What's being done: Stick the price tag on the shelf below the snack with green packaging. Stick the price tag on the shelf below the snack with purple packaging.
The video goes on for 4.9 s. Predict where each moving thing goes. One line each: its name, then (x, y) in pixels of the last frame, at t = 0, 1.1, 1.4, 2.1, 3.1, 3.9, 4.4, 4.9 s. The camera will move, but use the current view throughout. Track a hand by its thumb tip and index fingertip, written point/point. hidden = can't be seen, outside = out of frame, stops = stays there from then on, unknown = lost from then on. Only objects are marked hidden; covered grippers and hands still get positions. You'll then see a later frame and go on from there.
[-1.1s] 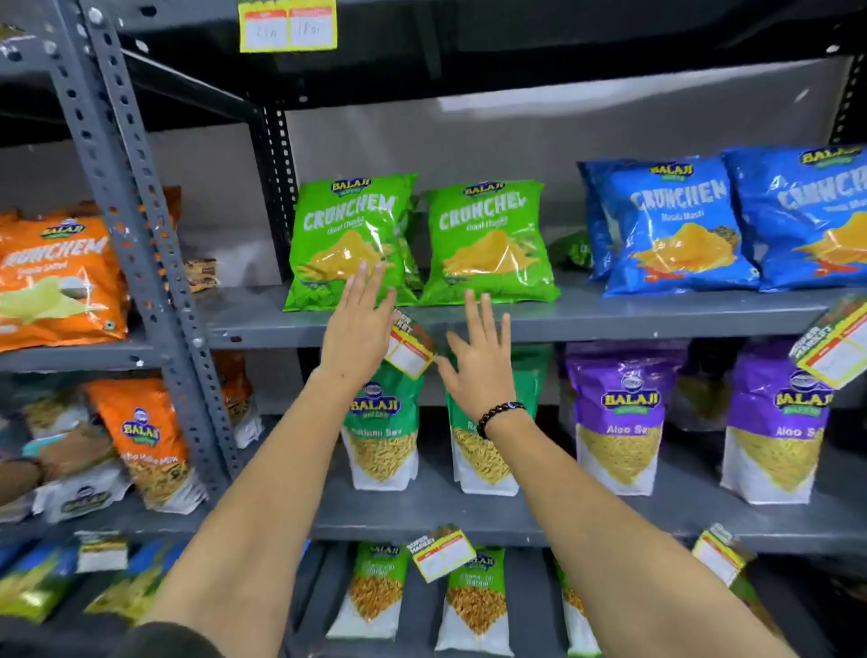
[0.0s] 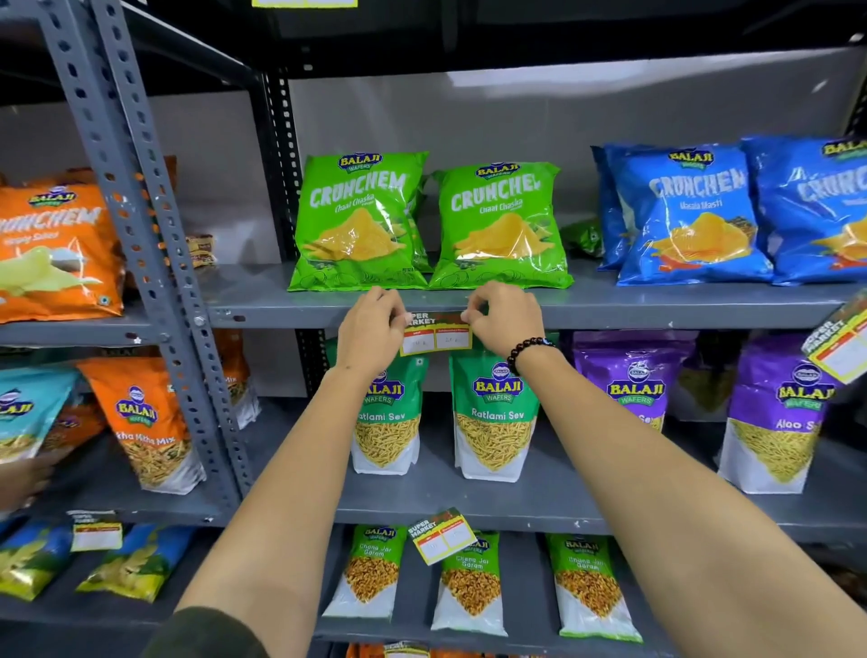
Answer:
yellow and white price tag: (718, 541) (718, 541) (718, 541) (718, 541) (718, 541) (718, 541) (718, 541) (740, 548)
left hand: (408, 311)/(400, 319) (406, 412)/(369, 376) (409, 533)/(398, 522) (402, 536)/(402, 543) (424, 516)/(404, 501) (594, 529)/(587, 489) (708, 520)/(707, 498) (706, 523)/(710, 526)
right hand: (463, 308)/(470, 316) (447, 423)/(446, 387) (464, 514)/(459, 505) (457, 516)/(456, 515) (442, 513)/(460, 499) (652, 548)/(658, 519) (749, 553)/(750, 544) (774, 547)/(771, 552)

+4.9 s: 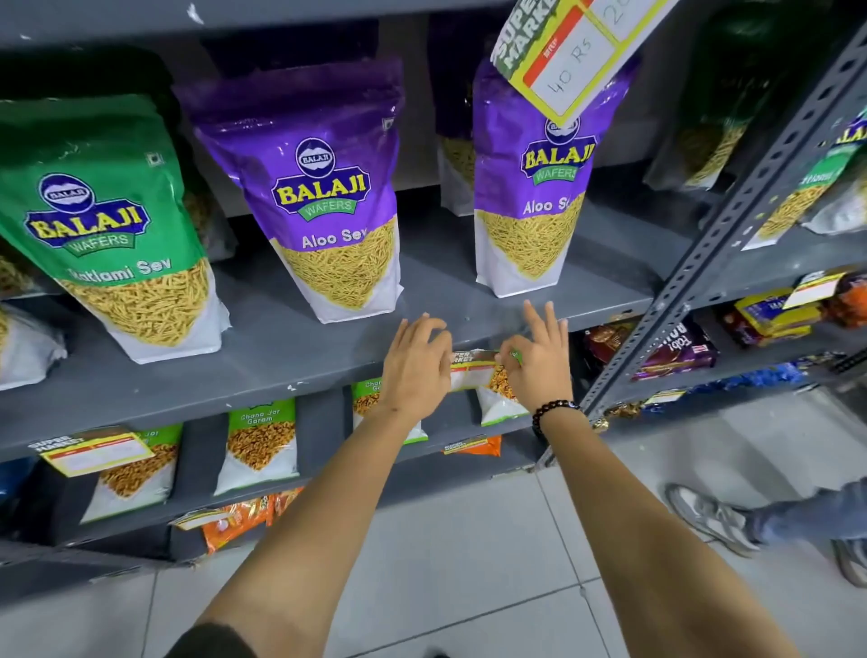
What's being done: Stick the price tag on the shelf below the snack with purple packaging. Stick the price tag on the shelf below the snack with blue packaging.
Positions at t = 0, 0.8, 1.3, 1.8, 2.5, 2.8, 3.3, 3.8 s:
yellow and white price tag: (471, 369) (473, 362) (481, 364) (475, 388) stops
yellow and white price tag: (580, 48) (580, 48) (580, 48) (580, 48) (580, 48) (577, 19) (527, 61) (528, 3)
left hand: (438, 350)/(442, 353) (439, 353)/(435, 349) (465, 347)/(436, 331) (482, 332)/(445, 277) (516, 27)/(481, 8) (504, 16)/(479, 37) outside outside
right hand: (511, 355)/(507, 361) (506, 336)/(508, 337) (479, 339)/(503, 317) (521, 313)/(545, 261) outside outside outside outside

